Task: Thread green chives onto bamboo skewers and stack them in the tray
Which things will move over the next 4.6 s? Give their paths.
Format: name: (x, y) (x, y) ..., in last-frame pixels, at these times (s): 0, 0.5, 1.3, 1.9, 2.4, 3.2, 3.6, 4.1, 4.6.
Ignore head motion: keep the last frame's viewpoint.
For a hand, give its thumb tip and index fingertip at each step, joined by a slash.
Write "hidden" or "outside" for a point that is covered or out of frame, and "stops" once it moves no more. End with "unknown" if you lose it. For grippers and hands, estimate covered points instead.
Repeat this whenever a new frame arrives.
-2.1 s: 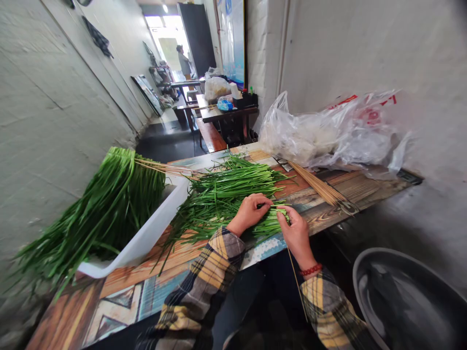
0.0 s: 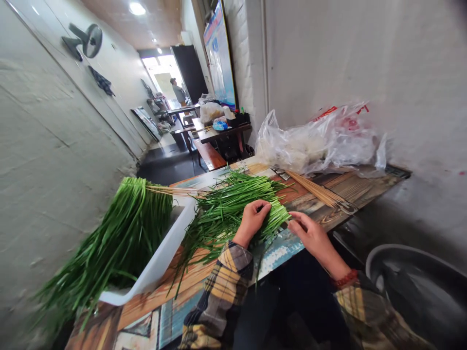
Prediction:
bamboo skewer threaded with green chives: (273, 218) (266, 210) (264, 204) (288, 217) (290, 217) (284, 215) (278, 224) (270, 226) (275, 235)
left hand: (271, 206)/(272, 210) (263, 200)/(263, 204) (279, 193)/(276, 184) (302, 199)/(296, 199) (296, 193)/(292, 197) (307, 218)/(298, 204) (297, 224)/(288, 214) (249, 225)/(245, 225) (263, 207)/(264, 207)
right hand: (290, 223)/(287, 216) (283, 210)/(279, 213) (293, 188)/(284, 190) (317, 196)/(312, 207) (321, 200)/(315, 209) (317, 203)/(308, 202) (303, 191)/(295, 185) (290, 214)/(289, 218) (291, 222)/(288, 222)

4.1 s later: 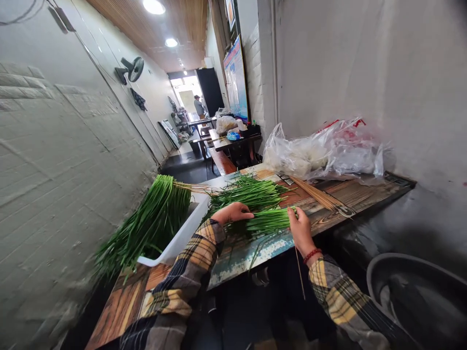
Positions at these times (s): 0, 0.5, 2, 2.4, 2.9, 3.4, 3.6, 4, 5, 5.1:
left hand: (253, 218)/(250, 219) (266, 204)/(267, 205) (276, 208)/(278, 210) (276, 209)/(280, 210) (277, 209)/(280, 211) (277, 208)/(280, 211) (277, 209)/(279, 211) (277, 209)/(279, 211) (279, 213)/(280, 216) (279, 212)/(280, 215)

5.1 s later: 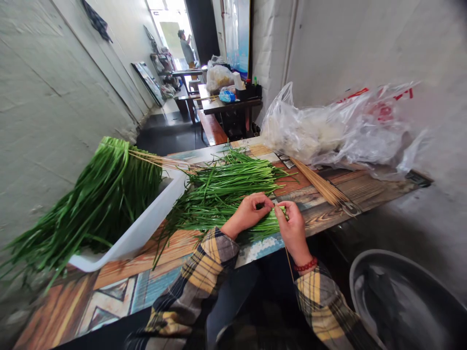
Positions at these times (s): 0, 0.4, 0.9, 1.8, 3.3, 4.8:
left hand: (272, 206)/(274, 210) (271, 206)/(273, 211) (260, 191)/(264, 189) (260, 197)/(264, 197) (269, 200)/(271, 202) (269, 203)/(273, 205)

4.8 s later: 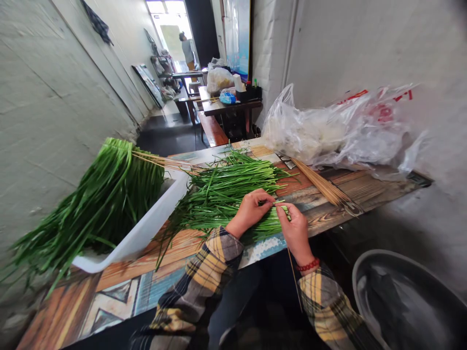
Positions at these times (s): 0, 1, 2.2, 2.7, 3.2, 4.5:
left hand: (271, 203)/(276, 205) (271, 203)/(277, 206) (277, 208)/(276, 214) (257, 192)/(262, 192) (263, 198)/(266, 200) (272, 205)/(277, 207)

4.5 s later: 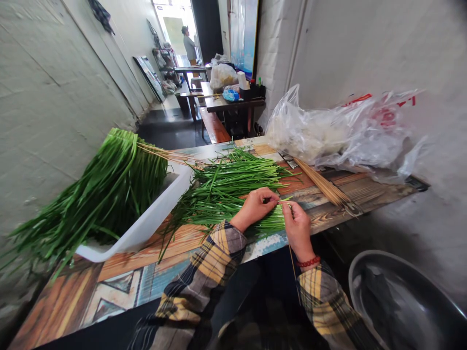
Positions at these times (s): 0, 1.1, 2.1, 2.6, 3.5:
bamboo skewer threaded with green chives: (272, 221) (273, 219) (277, 212) (272, 190) (264, 180)
left hand: (275, 202)/(280, 204) (274, 202)/(279, 204) (278, 199)/(278, 205) (269, 178)/(267, 183) (283, 159)/(277, 151)
right hand: (285, 205)/(279, 205) (285, 205)/(285, 198) (305, 205)/(291, 198) (286, 196)/(281, 204) (312, 137)/(300, 146)

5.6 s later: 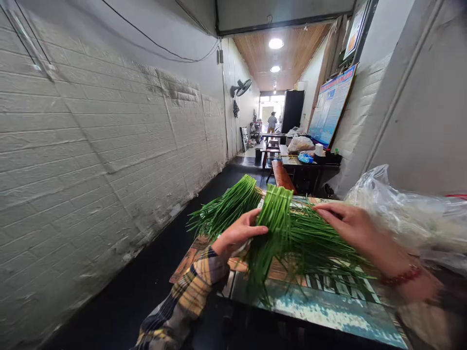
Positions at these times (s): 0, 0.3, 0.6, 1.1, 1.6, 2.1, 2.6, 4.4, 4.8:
bamboo skewer threaded with green chives: (271, 222) (233, 193) (239, 198) (239, 195) stops
left hand: (269, 230)/(271, 213) (234, 189)/(231, 178) (243, 208)/(234, 190) (236, 204)/(232, 189) (240, 212)/(233, 192) (247, 222)/(235, 201) (245, 214)/(240, 195) (356, 272)/(361, 270) (356, 271)/(358, 273)

